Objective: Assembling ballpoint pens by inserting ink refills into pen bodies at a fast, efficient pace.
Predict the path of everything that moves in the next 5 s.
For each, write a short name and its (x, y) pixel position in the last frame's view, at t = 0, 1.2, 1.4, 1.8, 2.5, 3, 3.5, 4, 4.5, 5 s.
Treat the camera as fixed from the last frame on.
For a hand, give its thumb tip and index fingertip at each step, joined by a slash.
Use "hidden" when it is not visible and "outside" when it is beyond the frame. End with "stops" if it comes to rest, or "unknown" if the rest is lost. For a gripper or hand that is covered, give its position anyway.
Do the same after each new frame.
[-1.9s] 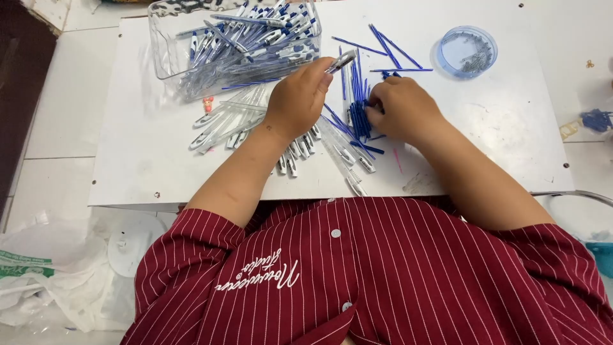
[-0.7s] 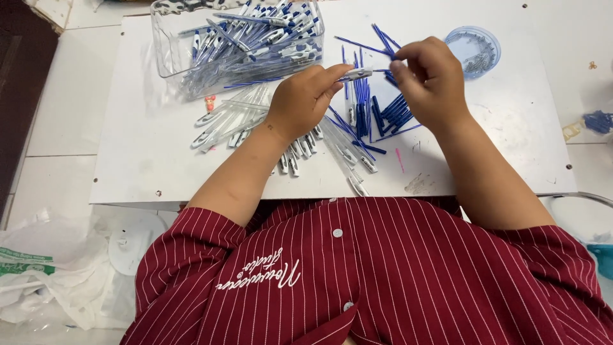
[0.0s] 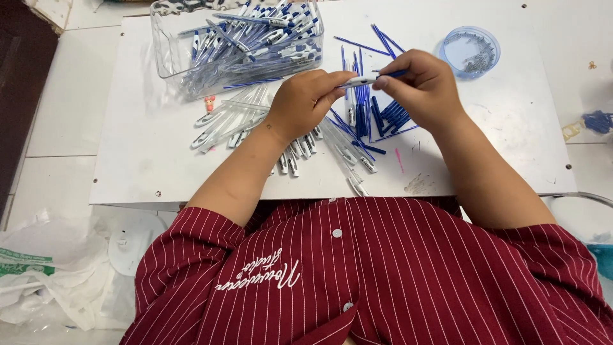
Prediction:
clear pen body with white grip: (352, 82) (357, 87) (356, 82) (357, 86) (341, 62) hidden hidden hidden hidden hidden
clear pen body with white grip: hidden hidden hidden hidden hidden hidden (310, 118) (316, 115) (322, 109) (331, 67)
left hand: (343, 91)/(355, 75) (344, 94)/(356, 83) (344, 90)/(352, 67) (346, 92)/(346, 85) (328, 67)/(331, 62) (291, 69)/(309, 63) (294, 96)/(304, 98) (301, 93)/(307, 93) (310, 104)/(311, 99) (312, 74)/(311, 72)
right hand: (379, 83)/(383, 74) (383, 73)/(387, 107) (384, 65)/(377, 82) (382, 65)/(381, 89) (403, 50)/(388, 78) (415, 46)/(416, 52) (464, 59)/(466, 48) (467, 63)/(460, 50) (465, 64)/(464, 53) (466, 53)/(472, 47)

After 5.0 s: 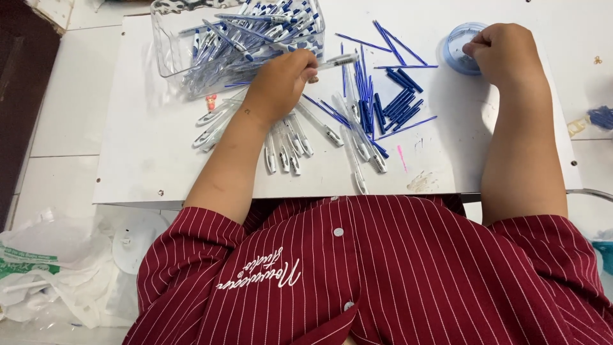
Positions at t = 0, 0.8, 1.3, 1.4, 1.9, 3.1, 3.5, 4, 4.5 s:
clear pen body with white grip: (332, 63) (334, 63) (336, 65) (338, 63) (350, 70) (341, 56) (345, 59) stops
left hand: (313, 71)/(312, 69) (316, 73)/(314, 73) (318, 74)/(315, 74) (320, 73)/(317, 75) (319, 81)/(333, 74) (325, 71)/(324, 65) (327, 73)/(324, 69) stops
right hand: (470, 48)/(475, 42) (465, 61)/(468, 47) (462, 57)/(462, 47) (466, 52)/(466, 44) (384, 67)/(383, 65) (368, 96)/(370, 88) (371, 90)/(380, 79) (375, 82)/(378, 76) (374, 84)/(377, 80)

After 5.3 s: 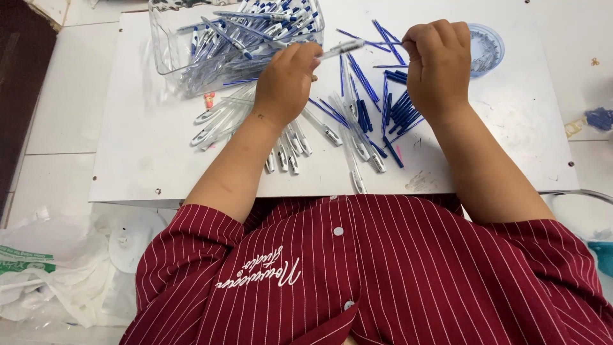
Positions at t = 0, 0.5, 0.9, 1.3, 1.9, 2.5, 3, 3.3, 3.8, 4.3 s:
clear pen body with white grip: (337, 51) (329, 38) (338, 45) (340, 48) (343, 53) (335, 39) (351, 66) (355, 67) stops
dark blue pen end piece: hidden (405, 76) (403, 75) (396, 75) (399, 42) (425, 24) (418, 37) (405, 44) (402, 47) (397, 46)
thin blue ink refill: (383, 43) (335, 33) (343, 43) (344, 47) (348, 51) (338, 36) (355, 65) (357, 67) hidden hidden
left hand: (314, 64)/(320, 54) (313, 59)/(314, 52) (319, 63)/(317, 56) (321, 64)/(319, 59) (324, 67)/(324, 60) (321, 63)/(322, 55) (333, 80)/(334, 72) (337, 81)/(335, 76) (340, 83)/(336, 73) (337, 82)/(341, 68)
right hand: (413, 39)/(404, 41) (413, 34)/(425, 9) (417, 75)/(412, 76) (409, 74)/(406, 75) (408, 45)/(398, 37) (420, 33)/(423, 28) (420, 38)/(424, 32) (406, 47)/(411, 37) (397, 55)/(401, 42) (405, 45)/(403, 37)

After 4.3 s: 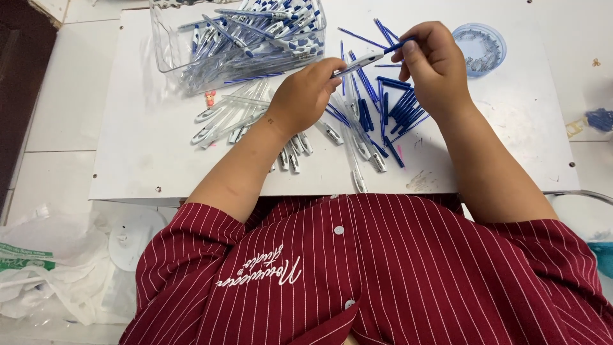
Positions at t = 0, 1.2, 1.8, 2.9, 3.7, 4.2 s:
clear pen body with white grip: hidden hidden hidden (310, 84) (347, 44) (356, 63)
pile of clear pen bodies: (288, 142) (288, 142) (279, 136) (315, 136) stops
pile of dark blue pen end pieces: (404, 108) (404, 108) (401, 103) (392, 99) stops
left hand: (338, 82)/(343, 68) (267, 31)/(268, 6) (292, 182)/(286, 115) (296, 87)/(297, 78) (334, 57)/(334, 44) (343, 67)/(346, 64)
right hand: (407, 45)/(405, 37) (417, 41)/(418, 43) (367, 176)/(357, 136) (470, 70)/(471, 55) (475, 48)/(464, 34) (466, 58)/(466, 49)

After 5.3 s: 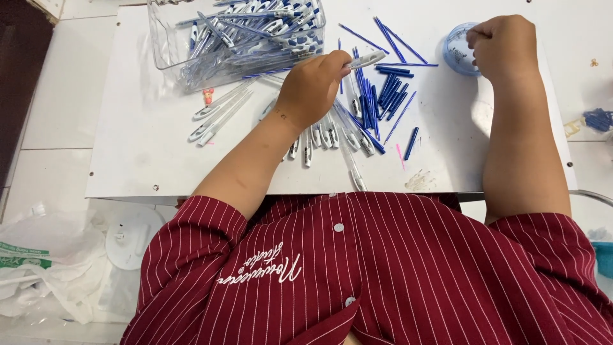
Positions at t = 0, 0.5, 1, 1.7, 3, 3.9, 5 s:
clear pen body with white grip: (357, 63) (359, 65) (361, 66) (360, 68) (365, 68) (363, 66) (345, 44)
left hand: (346, 67)/(346, 65) (348, 71)/(347, 67) (349, 71)/(349, 68) (349, 72)/(350, 67) (353, 77)/(366, 61) (350, 78)/(363, 56) (337, 58)/(347, 46)
right hand: (477, 40)/(469, 42) (466, 44)/(477, 38) (478, 50)/(472, 34) (481, 45)/(479, 44) (405, 48)/(400, 47) (394, 60)/(390, 58) (379, 93)/(369, 80)

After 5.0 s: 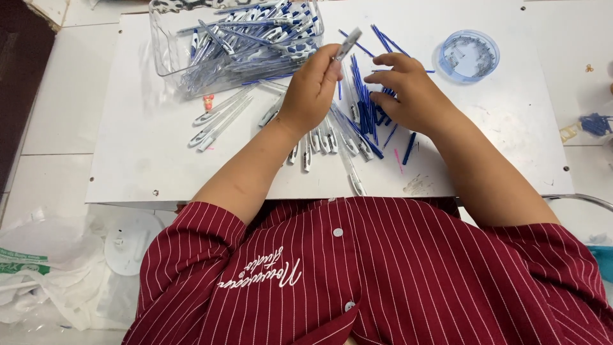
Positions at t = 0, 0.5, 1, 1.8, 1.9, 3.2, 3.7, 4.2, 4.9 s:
clear pen body with white grip: (344, 49) (344, 48) (347, 49) (353, 60) (354, 60) (347, 53) (345, 51) (349, 58) (357, 66)
dark blue pen end piece: (393, 74) (393, 74) (393, 74) (393, 74) (393, 74) (388, 76) (388, 40) (388, 45) (396, 43)
thin blue ink refill: (339, 79) hidden hidden (402, 27) (404, 27) hidden hidden hidden hidden
left hand: (336, 63)/(346, 51) (336, 66)/(340, 47) (334, 65)/(340, 44) (350, 74)/(352, 63) (350, 74)/(352, 64) (336, 70)/(341, 56) (333, 65)/(339, 52) (337, 69)/(344, 57) (345, 74)/(352, 65)
right hand: (377, 97)/(368, 85) (358, 81)/(341, 86) (358, 90)/(351, 90) (439, 6)/outside (442, 6)/outside (404, 80)/(397, 75) (399, 42)/(394, 37) (395, 47)/(390, 41) (401, 55)/(407, 2)

